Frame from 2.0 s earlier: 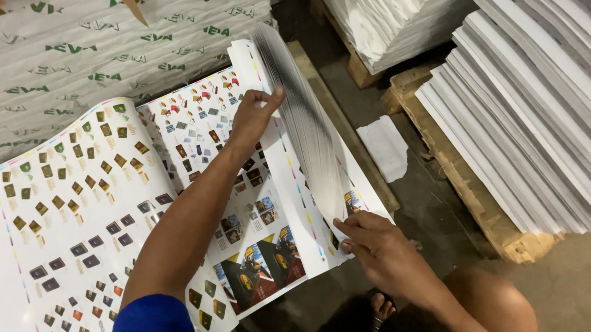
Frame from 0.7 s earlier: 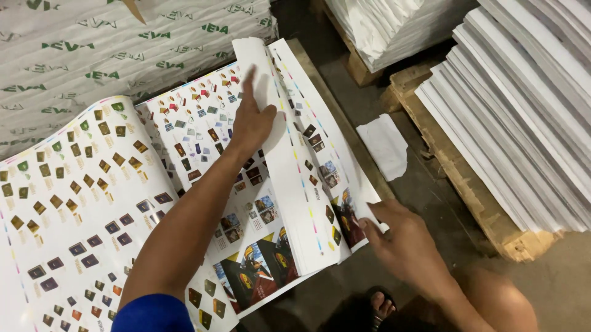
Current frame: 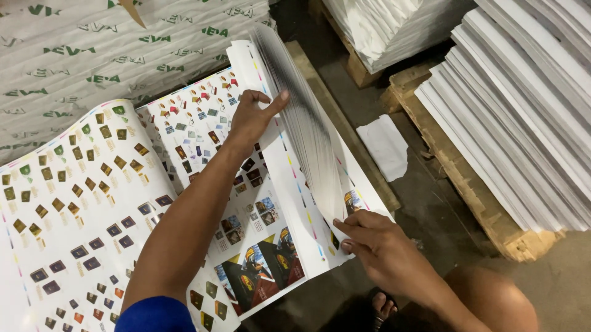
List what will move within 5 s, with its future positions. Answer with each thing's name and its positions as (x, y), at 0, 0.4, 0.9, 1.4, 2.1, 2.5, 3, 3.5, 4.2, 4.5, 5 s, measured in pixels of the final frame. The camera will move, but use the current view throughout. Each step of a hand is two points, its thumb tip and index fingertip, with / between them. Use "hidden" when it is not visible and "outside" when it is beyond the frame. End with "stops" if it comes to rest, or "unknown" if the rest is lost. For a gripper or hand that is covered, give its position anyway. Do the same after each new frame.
left hand: (284, 96)/(268, 103) (285, 98)/(268, 100) (276, 101)/(266, 99) (267, 105)/(274, 83) (281, 94)/(268, 96) (284, 96)/(269, 96) (276, 108)/(256, 90) (278, 101)/(268, 96) (276, 91)/(267, 105) stops
right hand: (349, 245)/(335, 229) (351, 243)/(336, 226) (346, 248)/(330, 232) (362, 226)/(364, 220) (349, 248)/(334, 231) (351, 246)/(334, 230) (348, 235)/(357, 214) (350, 244)/(336, 226) (349, 252)/(332, 233) stops

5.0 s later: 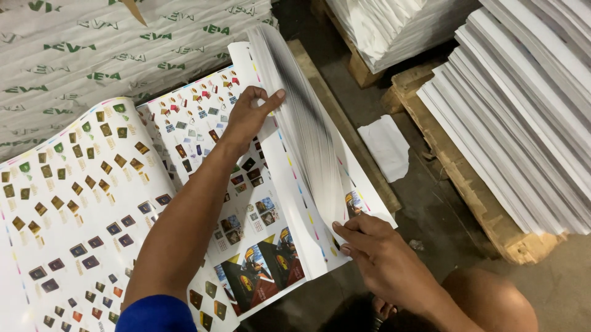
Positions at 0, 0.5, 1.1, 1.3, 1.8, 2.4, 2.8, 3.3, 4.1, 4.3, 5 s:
left hand: (280, 95)/(267, 103) (274, 103)/(258, 91) (262, 79)/(276, 100) (272, 86)/(270, 106) (279, 90)/(270, 104) (278, 95)/(270, 102) (276, 105)/(268, 100) (273, 101)/(273, 99) (279, 90)/(269, 102) (280, 91)/(269, 100) (271, 99)/(267, 97)
right hand: (349, 250)/(333, 232) (342, 253)/(333, 230) (349, 249)/(333, 232) (347, 251)/(331, 234) (348, 250)/(333, 235) (347, 249)/(334, 234) (342, 254)/(329, 236) (365, 235)/(359, 214) (349, 249)/(332, 233) (349, 248)/(333, 233) (345, 251)/(330, 235)

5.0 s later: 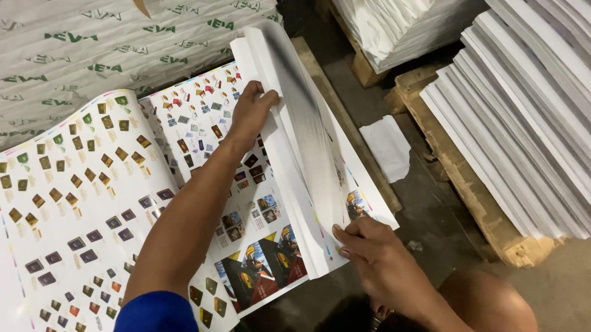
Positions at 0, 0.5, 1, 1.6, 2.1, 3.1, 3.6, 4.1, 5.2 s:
left hand: (275, 98)/(271, 95) (272, 102)/(272, 76) (277, 82)/(272, 103) (286, 90)/(272, 101) (273, 103)/(249, 67) (288, 90)/(274, 97) (287, 104)/(272, 91) (286, 96)/(291, 104) (297, 95)/(279, 113)
right hand: (347, 253)/(332, 236) (372, 228)/(377, 216) (352, 250)/(335, 235) (350, 250)/(335, 235) (362, 227)/(377, 216) (351, 250)/(336, 234) (354, 250)/(339, 234) (367, 232)/(361, 213) (354, 245)/(340, 230)

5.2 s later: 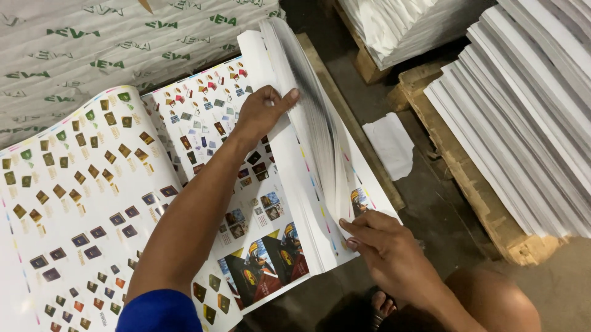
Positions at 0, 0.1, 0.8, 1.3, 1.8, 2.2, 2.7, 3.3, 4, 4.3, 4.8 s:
left hand: (297, 94)/(278, 112) (296, 95)/(278, 111) (274, 79)/(286, 103) (291, 87)/(273, 109) (292, 90)/(276, 107) (292, 106)/(276, 101) (276, 82)/(286, 102) (294, 89)/(275, 109) (288, 106)/(273, 101) (278, 100)/(288, 90) (290, 87)/(272, 109)
right hand: (354, 244)/(340, 230) (355, 243)/(341, 229) (358, 242)/(343, 224) (352, 246)/(339, 231) (353, 245)/(341, 230) (353, 242)/(344, 224) (359, 241)/(346, 226) (354, 247)/(340, 232) (357, 236)/(358, 215) (369, 230)/(364, 210) (355, 246)/(338, 231)

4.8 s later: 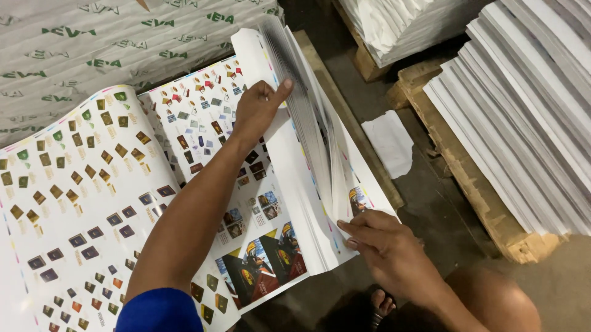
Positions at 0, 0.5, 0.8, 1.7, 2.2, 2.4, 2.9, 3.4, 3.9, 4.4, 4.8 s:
left hand: (288, 84)/(270, 107) (292, 87)/(273, 106) (288, 91)/(274, 105) (276, 77)/(280, 107) (294, 92)/(276, 109) (294, 94)/(277, 109) (291, 104)/(275, 102) (276, 83)/(281, 104) (293, 88)/(276, 107) (294, 99)/(276, 105) (279, 102)/(287, 82)
right hand: (355, 245)/(338, 231) (355, 243)/(339, 230) (357, 244)/(340, 229) (357, 244)/(339, 229) (357, 245)/(338, 230) (356, 244)/(339, 230) (356, 244)/(340, 229) (360, 247)/(344, 230) (360, 249)/(342, 234) (360, 246)/(346, 230) (372, 232)/(365, 215)

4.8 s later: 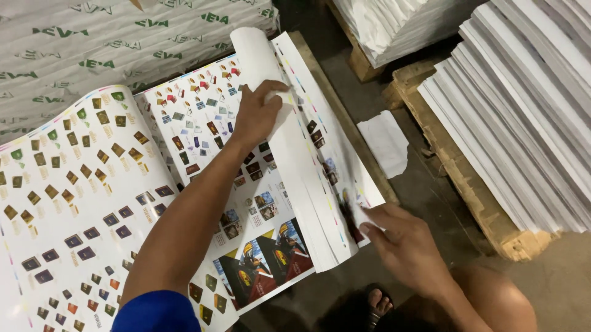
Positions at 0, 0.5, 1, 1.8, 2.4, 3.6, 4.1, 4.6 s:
left hand: (275, 102)/(282, 82) (286, 85)/(271, 105) (290, 92)/(272, 104) (268, 82)/(286, 96) (293, 91)/(269, 107) (292, 95)/(275, 104) (292, 96)/(276, 105) (289, 99)/(274, 104)
right hand: (368, 230)/(361, 214) (355, 246)/(335, 231) (355, 245)/(337, 230) (356, 240)/(340, 226) (355, 245)/(334, 231) (352, 244)/(335, 231) (352, 244)/(336, 231) (341, 248)/(324, 235)

